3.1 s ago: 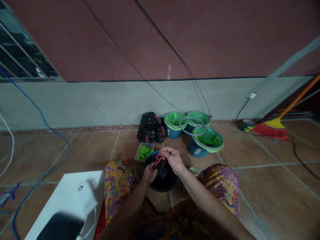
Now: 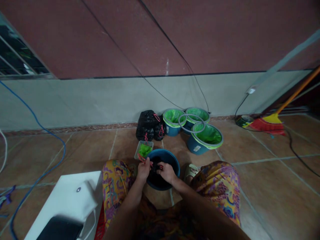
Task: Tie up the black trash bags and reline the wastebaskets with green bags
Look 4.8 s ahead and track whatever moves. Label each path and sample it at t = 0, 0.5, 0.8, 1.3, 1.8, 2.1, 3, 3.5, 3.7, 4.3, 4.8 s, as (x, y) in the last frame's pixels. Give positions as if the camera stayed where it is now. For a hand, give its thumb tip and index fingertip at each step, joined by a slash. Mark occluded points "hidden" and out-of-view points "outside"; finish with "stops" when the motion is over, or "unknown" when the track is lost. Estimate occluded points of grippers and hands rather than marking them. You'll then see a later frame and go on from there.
left hand: (149, 157)/(152, 166) (162, 169)/(161, 166) (165, 172)/(165, 174) (164, 166)/(165, 170) (161, 168)/(161, 167) (159, 172)/(163, 172) (160, 168)/(161, 171) (160, 168)/(162, 169) (162, 169)/(163, 171) (160, 167)/(161, 170) (158, 167)/(158, 171)
right hand: (159, 170)/(158, 166) (172, 176)/(173, 175) (159, 167)/(162, 171) (164, 169)/(161, 169) (163, 173)/(164, 176) (164, 166)/(160, 166) (163, 168)/(161, 169) (164, 167)/(163, 164) (166, 171)/(163, 167) (169, 163)/(167, 166) (172, 164)/(169, 167)

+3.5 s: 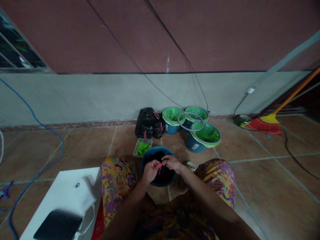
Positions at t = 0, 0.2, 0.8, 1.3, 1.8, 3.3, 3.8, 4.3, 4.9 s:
right hand: (163, 164)/(161, 161) (165, 168)/(162, 164) (168, 160)/(166, 163) (171, 161)/(168, 164) (173, 162)/(171, 165) (161, 166)/(159, 167) (162, 168)/(161, 168) (159, 164)/(156, 165) (161, 163)/(160, 167)

